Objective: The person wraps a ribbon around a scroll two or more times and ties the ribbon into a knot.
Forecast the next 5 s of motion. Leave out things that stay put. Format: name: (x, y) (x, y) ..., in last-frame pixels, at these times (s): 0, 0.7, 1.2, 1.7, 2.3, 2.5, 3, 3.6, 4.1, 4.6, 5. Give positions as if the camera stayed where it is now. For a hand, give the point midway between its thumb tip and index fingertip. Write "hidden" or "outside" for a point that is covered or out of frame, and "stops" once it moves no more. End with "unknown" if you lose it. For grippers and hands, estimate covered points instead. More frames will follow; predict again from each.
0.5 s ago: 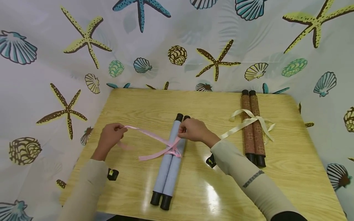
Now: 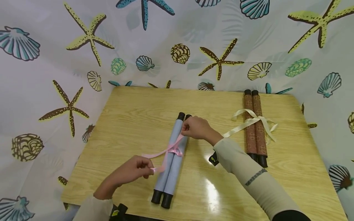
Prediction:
pink ribbon: (171, 152) (177, 153) (178, 154) (176, 155) (176, 159) (176, 159) (174, 157) (175, 152) stops
left hand: (155, 168) (174, 142) (175, 140) (170, 141) (168, 143) (168, 144) (167, 143) (162, 145) stops
right hand: (183, 133) (179, 135) (175, 136) (179, 146) (176, 153) (175, 155) (179, 155) (192, 147) (205, 151) (211, 153) (210, 157)

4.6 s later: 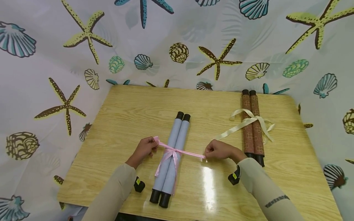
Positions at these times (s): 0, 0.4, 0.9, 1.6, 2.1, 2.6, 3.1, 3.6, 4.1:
light blue scroll with black ends: (171, 158) (171, 158) (171, 158) (171, 158) (171, 158) (165, 150) (150, 129) (142, 121) hidden
pink ribbon: (174, 152) (174, 153) (174, 153) (172, 152) (172, 152) (167, 144) (150, 123) (144, 115) hidden
left hand: (159, 142) (160, 144) (158, 143) (161, 156) (166, 163) (161, 156) (149, 136) (141, 127) unknown
right hand: (208, 153) (207, 156) (205, 156) (186, 166) (177, 167) (171, 156) (156, 133) (148, 124) unknown

